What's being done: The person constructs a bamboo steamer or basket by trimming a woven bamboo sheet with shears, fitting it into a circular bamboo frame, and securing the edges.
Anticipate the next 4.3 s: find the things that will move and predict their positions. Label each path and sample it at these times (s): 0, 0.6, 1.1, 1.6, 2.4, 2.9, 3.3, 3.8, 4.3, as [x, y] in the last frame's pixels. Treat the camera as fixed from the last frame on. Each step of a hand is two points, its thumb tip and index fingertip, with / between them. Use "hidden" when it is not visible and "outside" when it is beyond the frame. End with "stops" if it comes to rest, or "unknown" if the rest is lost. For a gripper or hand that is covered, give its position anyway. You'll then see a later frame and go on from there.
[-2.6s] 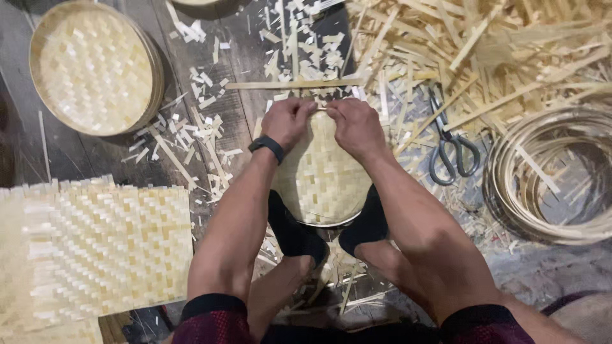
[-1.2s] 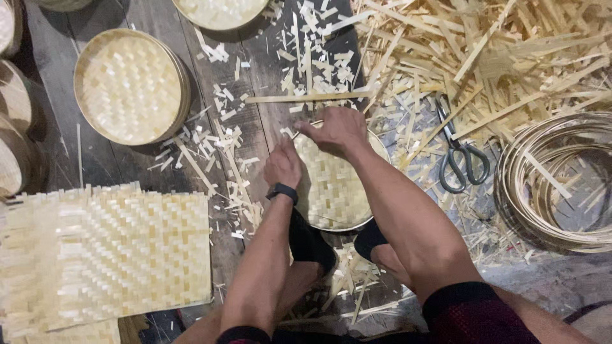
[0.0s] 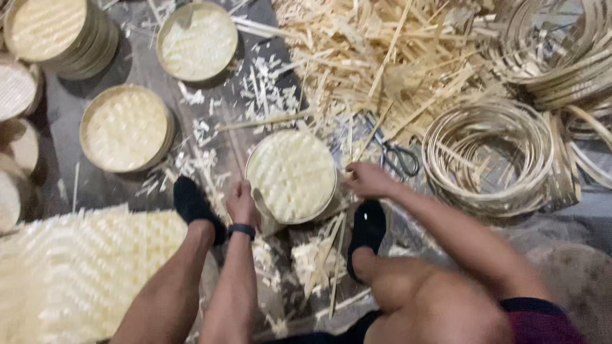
round woven bamboo tray: [292, 177] [285, 154] [281, 167] [276, 179] [274, 181] [278, 177] [284, 169] stops
round wooden mold: hidden [284, 156] [281, 167] [276, 179] [275, 180] [278, 176] [284, 168] stops
metal shears: [387, 147] [387, 147] [372, 141] [371, 174] [320, 161] [357, 174] [346, 175] [345, 158] [342, 155]
left hand: [245, 182]/[245, 184] [209, 168]/[231, 165] [302, 194]/[282, 141] [292, 195]/[278, 148] [294, 212]/[281, 164] [310, 185]/[275, 154] [317, 176]/[279, 147] [317, 183]/[287, 148] [310, 196]/[297, 154]
right hand: [341, 181]/[349, 170] [345, 132]/[330, 139] [376, 168]/[389, 151] [370, 190]/[377, 187] [309, 166]/[317, 172] [351, 187]/[363, 187] [348, 183]/[360, 187] [347, 166]/[360, 161] [351, 162]/[358, 151]

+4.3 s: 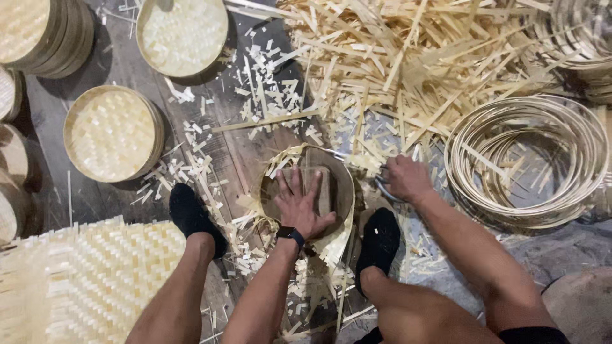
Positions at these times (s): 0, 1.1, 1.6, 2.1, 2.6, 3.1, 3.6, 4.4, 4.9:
round woven bamboo tray: [307, 192] [306, 197] [306, 200] [307, 202] [305, 208] [305, 208] [305, 207] stops
round wooden mold: [307, 192] [306, 197] [306, 200] [307, 202] [305, 208] [305, 208] [305, 207] stops
metal shears: [371, 169] [362, 169] [353, 168] [344, 167] [345, 169] [355, 184] [343, 173] [351, 173] [351, 174]
left hand: [334, 219]/[319, 173] [333, 190]/[289, 169] [336, 211]/[310, 171] [332, 224]/[324, 180] [317, 237]/[332, 196] [334, 202]/[288, 178] [333, 208]/[298, 178] [322, 233]/[324, 187] [328, 200]/[285, 179]
right hand: [381, 178]/[389, 163] [361, 178]/[376, 160] [357, 178]/[370, 163] [362, 176]/[365, 157] [352, 178]/[366, 163] [358, 193]/[376, 175] [353, 183]/[364, 170] [359, 181]/[370, 168] [363, 178]/[365, 170]

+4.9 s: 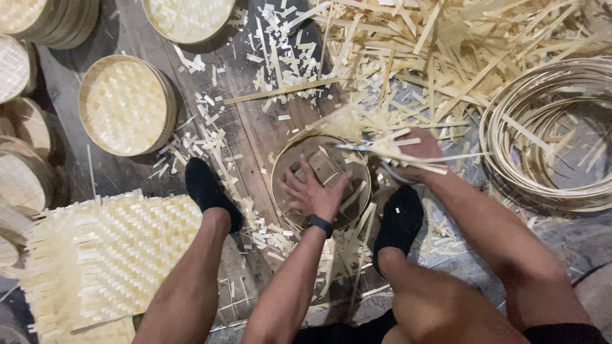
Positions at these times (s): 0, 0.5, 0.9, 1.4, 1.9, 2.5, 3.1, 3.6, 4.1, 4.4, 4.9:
round woven bamboo tray: [320, 182] [321, 185] [322, 185] [320, 185] [325, 182] [330, 187] [321, 191] [322, 185] [321, 167] [324, 165] [310, 152]
round wooden mold: [320, 182] [321, 185] [320, 186] [319, 187] [321, 186] [326, 191] [320, 192] [323, 184] [323, 165] [324, 164] [323, 151]
metal shears: [373, 150] [376, 152] [377, 150] [393, 136] [424, 105] stops
left hand: [348, 178]/[302, 156] [349, 197]/[321, 155] [344, 210]/[334, 163] [337, 216]/[338, 170] [329, 143]/[321, 132] [337, 140]/[331, 134] [278, 175]/[272, 177] [281, 206]/[284, 208] [302, 206]/[298, 210] [310, 210]/[307, 213] [289, 189]/[284, 182]
right hand: [387, 154]/[389, 145] [395, 158]/[399, 141] [395, 159]/[403, 148] [400, 142]/[397, 135] [387, 158]/[396, 147] [363, 175]/[371, 175] [365, 187]/[370, 181] [367, 183]/[371, 179] [367, 177]/[372, 179] [369, 176]/[375, 178] [328, 188]/[367, 113]

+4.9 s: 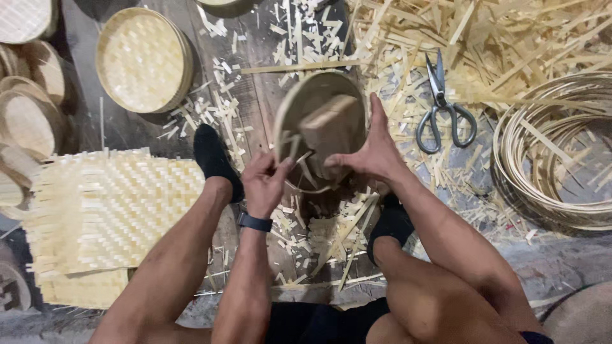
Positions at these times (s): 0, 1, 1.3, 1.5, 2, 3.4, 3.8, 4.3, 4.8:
round woven bamboo tray: [316, 126] [279, 125] [301, 138] [311, 141] [319, 106] [149, 56] stops
round wooden mold: [327, 131] [347, 153] stops
square woven bamboo sheet: [139, 212] [139, 212] [139, 212] [139, 212] [139, 212] [139, 212] [136, 211] [147, 208] outside
left hand: [289, 164]/[285, 156] [209, 122]/[218, 124] [240, 123]/[247, 123] [251, 119]/[249, 118] [332, 170]/[338, 150] [154, 131]/[140, 113] [179, 221]/[155, 243] [157, 247]/[156, 255] [10, 249]/outside
right hand: [329, 167]/[378, 96] [387, 158]/[365, 153] [383, 172]/[381, 170] [380, 177]/[382, 177] [386, 175]/[384, 173] [387, 169]/[390, 168] [395, 169]/[396, 169] [397, 167]/[399, 168] [388, 168]/[390, 162]

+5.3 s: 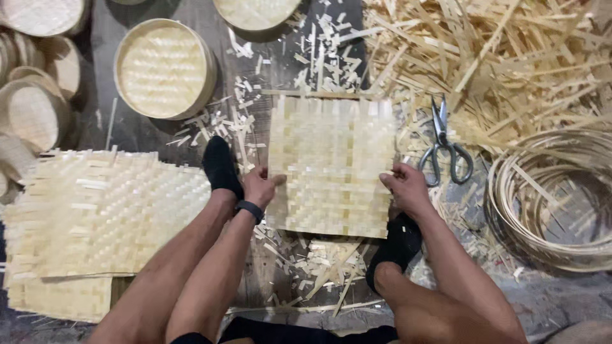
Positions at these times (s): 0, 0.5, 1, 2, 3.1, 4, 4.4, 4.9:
square woven bamboo sheet: [331, 165] [337, 161] [330, 164] [335, 166] [346, 156] stops
thin bamboo hoop: hidden hidden [608, 198] outside [438, 97] [352, 164] [341, 143] [333, 143]
left hand: [284, 177]/[278, 171] [287, 178]/[275, 182] [290, 176]/[282, 175] [296, 176]/[269, 158] [374, 182]/[359, 132] [269, 127]/[273, 144] [262, 127]/[266, 146] [267, 143]/[276, 140]
right hand: [382, 175]/[384, 172] [401, 171]/[412, 160] [536, 240]/[544, 237] outside [480, 158]/[441, 167] [437, 120]/[442, 156] [435, 135]/[424, 169] [395, 145]/[396, 141]

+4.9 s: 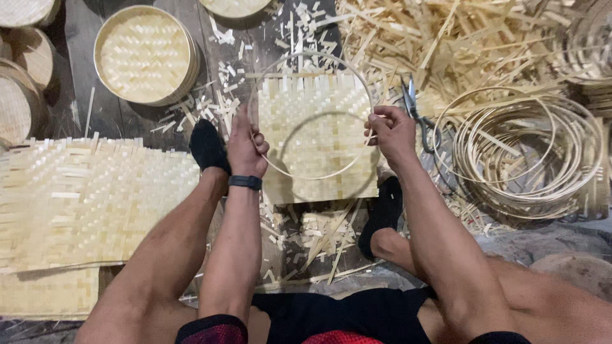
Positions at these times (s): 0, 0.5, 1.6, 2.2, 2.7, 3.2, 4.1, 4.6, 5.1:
thin bamboo hoop: [312, 116] [314, 134] [316, 138] [313, 138] [318, 132] [321, 131] [320, 146] stops
left hand: [244, 116]/[252, 114] [265, 141]/[260, 135] [268, 144]/[263, 141] [266, 145]/[261, 141] [306, 99]/[302, 89] [314, 89]/[311, 87] [315, 97]/[307, 106] [311, 100]/[303, 98] [277, 117]/[276, 131]
right hand: [372, 115]/[373, 112] [360, 125]/[364, 119] [363, 129]/[367, 125] [362, 131]/[365, 127] [298, 185]/[296, 153] [303, 169]/[303, 153] [347, 98]/[350, 114] [331, 96]/[337, 95] [287, 96]/[304, 98]

